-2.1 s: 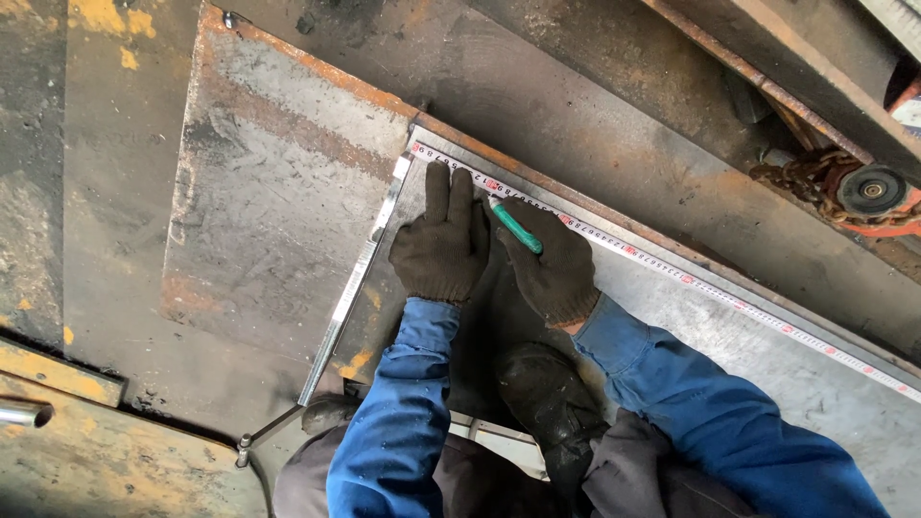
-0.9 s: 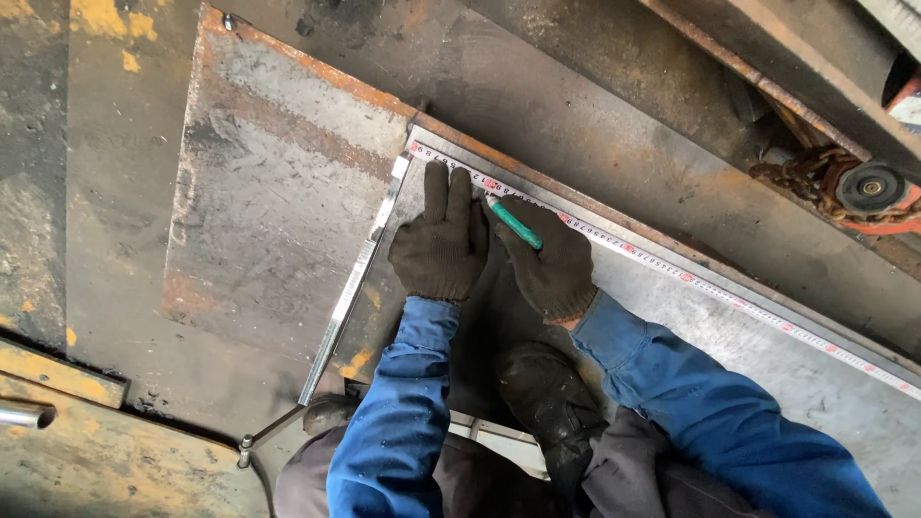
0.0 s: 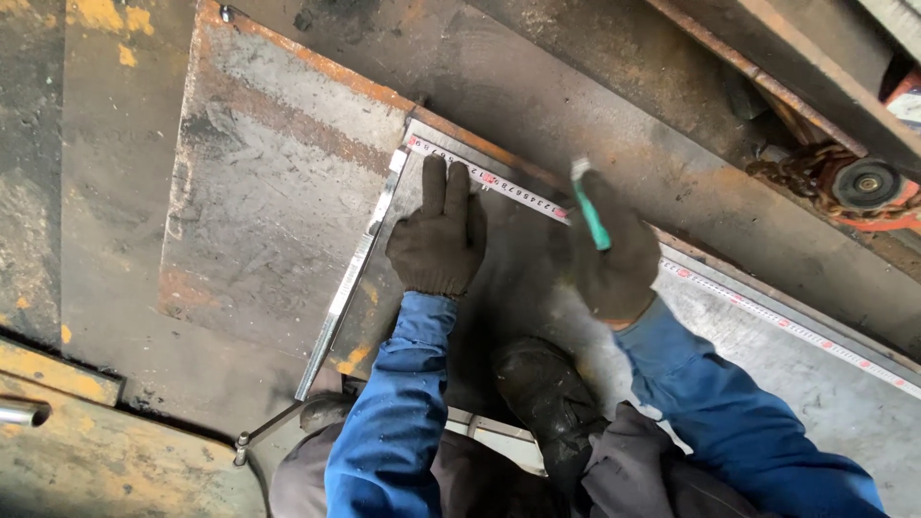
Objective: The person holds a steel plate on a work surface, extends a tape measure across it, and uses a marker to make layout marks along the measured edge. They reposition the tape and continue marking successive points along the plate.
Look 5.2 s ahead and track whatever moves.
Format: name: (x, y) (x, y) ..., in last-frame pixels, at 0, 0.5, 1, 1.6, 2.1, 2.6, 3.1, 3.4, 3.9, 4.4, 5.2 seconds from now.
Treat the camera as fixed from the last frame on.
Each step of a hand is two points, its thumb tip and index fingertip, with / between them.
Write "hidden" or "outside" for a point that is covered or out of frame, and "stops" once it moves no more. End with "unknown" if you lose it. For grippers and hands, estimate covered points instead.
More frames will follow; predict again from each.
green paint marker: (590, 209) (588, 198) (531, 158) (524, 162) (522, 160) (524, 160) (522, 160) (522, 162) (525, 169) (530, 157) (523, 165)
white tape measure: (665, 265) (688, 268) (657, 259) (653, 253) (657, 266) (655, 269) (655, 269) (656, 270) (656, 268) (661, 255) (661, 251)
right hand: (566, 224)/(572, 188) (547, 219)/(572, 175) (489, 199)/(530, 131) (490, 193)/(511, 135) (491, 183)/(514, 134) (489, 188)/(518, 132) (488, 186)/(519, 132) (490, 182)/(518, 134) (499, 185)/(517, 139) (511, 198)/(511, 174) (508, 194)/(507, 178)

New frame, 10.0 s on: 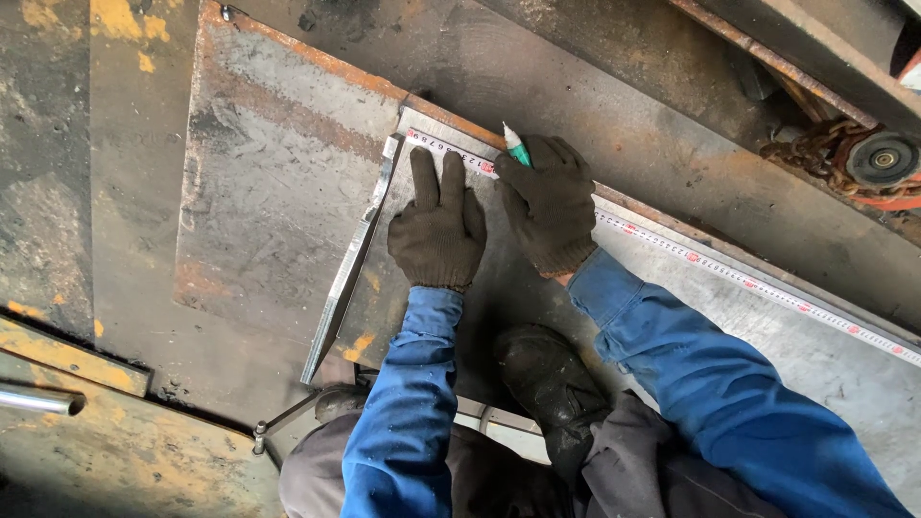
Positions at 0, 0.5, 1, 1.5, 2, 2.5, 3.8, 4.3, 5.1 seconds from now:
green paint marker: (517, 150) (597, 177) (663, 222) (660, 226) (662, 228) (662, 225) (660, 224) (660, 224) (667, 266)
white tape measure: (659, 242) (678, 258) (737, 296) (735, 297) (737, 298) (736, 297) (734, 296) (734, 296) (742, 298)
left hand: (467, 191)/(452, 153) (465, 188)/(451, 152) (518, 232)/(509, 198) (527, 234)/(515, 196) stops
right hand: (501, 179)/(500, 160) (554, 214)/(562, 181) (621, 251)/(632, 229) (625, 258)/(635, 236) (624, 256)/(635, 235) (623, 255)/(635, 234) (622, 256)/(632, 234) (622, 254)/(634, 233) (641, 273)/(648, 261)

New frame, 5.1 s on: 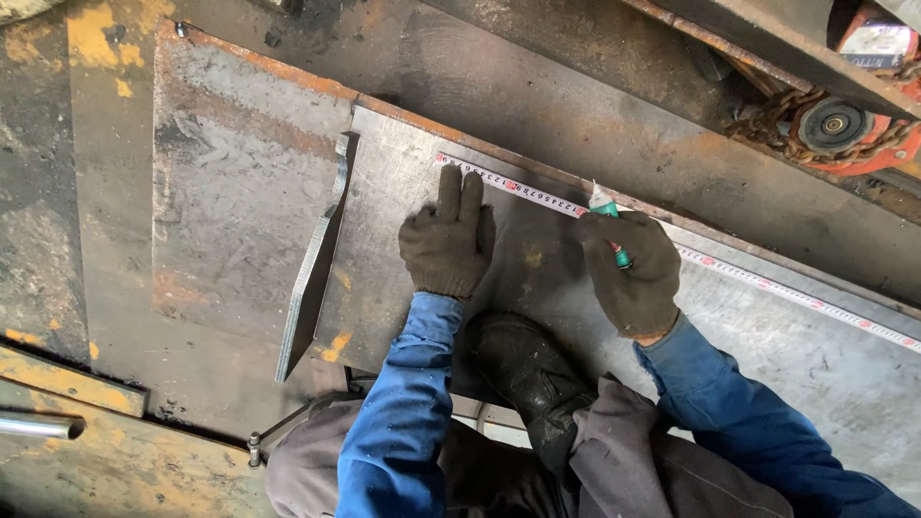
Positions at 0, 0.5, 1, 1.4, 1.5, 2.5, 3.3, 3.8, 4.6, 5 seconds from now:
green paint marker: (612, 227) (625, 231) (624, 219) (644, 199) (645, 195) (575, 177) (555, 178) (554, 178) (562, 180) (562, 179)
white tape measure: (688, 253) (695, 259) (694, 259) (708, 265) (706, 261) (655, 262) (638, 249) stops
left hand: (487, 210)/(469, 175) (486, 210)/(471, 174) (487, 210)/(470, 176) (487, 211)/(471, 177) (486, 210)/(467, 172) (435, 207)/(410, 177) (428, 194)/(408, 161) stops
right hand: (589, 237)/(592, 224) (609, 240)/(604, 216) (590, 238)/(608, 202) (602, 229)/(614, 203) (602, 228)/(612, 203) (554, 213)/(560, 203) (540, 209)/(544, 197) (538, 211)/(544, 201) (547, 212)/(549, 203) (548, 213)/(551, 203)

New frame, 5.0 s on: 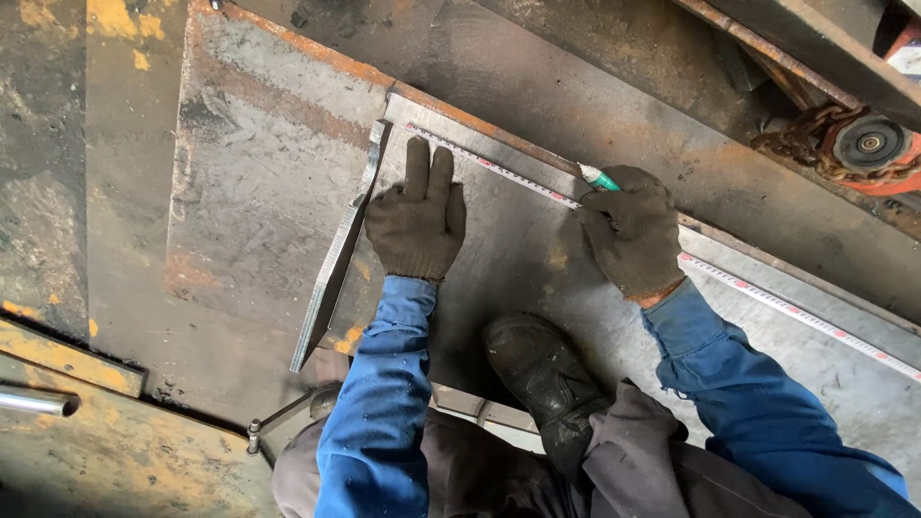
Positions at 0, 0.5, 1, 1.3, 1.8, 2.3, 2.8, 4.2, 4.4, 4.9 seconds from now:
green paint marker: (602, 180) (602, 179) (599, 181) (596, 179) (568, 192) (573, 190) (560, 179) (569, 138) stops
white tape measure: (685, 258) (686, 257) (682, 257) (677, 261) (650, 271) (653, 275) (646, 248) (644, 209) stops
left hand: (457, 185)/(440, 149) (457, 185)/(442, 149) (454, 185)/(438, 151) (452, 183)/(436, 151) (328, 234)/(307, 204) (289, 214)/(278, 205) (388, 110)/(389, 102) (340, 144)/(341, 137) (328, 148)/(330, 143) (312, 155)/(313, 149)
right hand: (584, 213)/(588, 203) (585, 213)/(589, 202) (580, 212)/(585, 201) (581, 212)/(583, 201) (556, 221)/(558, 209) (560, 219)/(562, 209) (548, 210)/(553, 200) (551, 170)/(555, 168) stops

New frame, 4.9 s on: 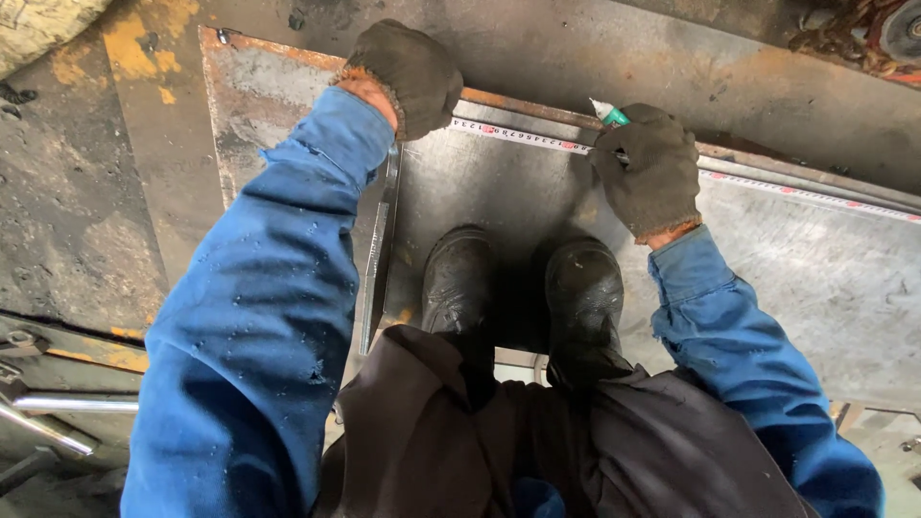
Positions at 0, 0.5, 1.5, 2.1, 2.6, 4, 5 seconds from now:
green paint marker: (612, 115) (614, 118) (875, 325) (580, 230) (564, 179) (554, 168) (537, 185)
white tape measure: (708, 176) (709, 178) (719, 175) (712, 187) (695, 186) (707, 182) (675, 187)
left hand: (360, 188)/(359, 181) (373, 178)/(372, 171) (456, 110)/(450, 105) (441, 98)/(435, 83) (450, 111)/(454, 107) (451, 115)/(457, 106) (445, 99)/(440, 84)
right hand: (597, 155)/(601, 150) (596, 159)/(602, 153) (822, 333)/(865, 284) (540, 255)/(540, 225) (545, 181)/(549, 169) (536, 170)/(541, 146) (519, 188)/(529, 166)

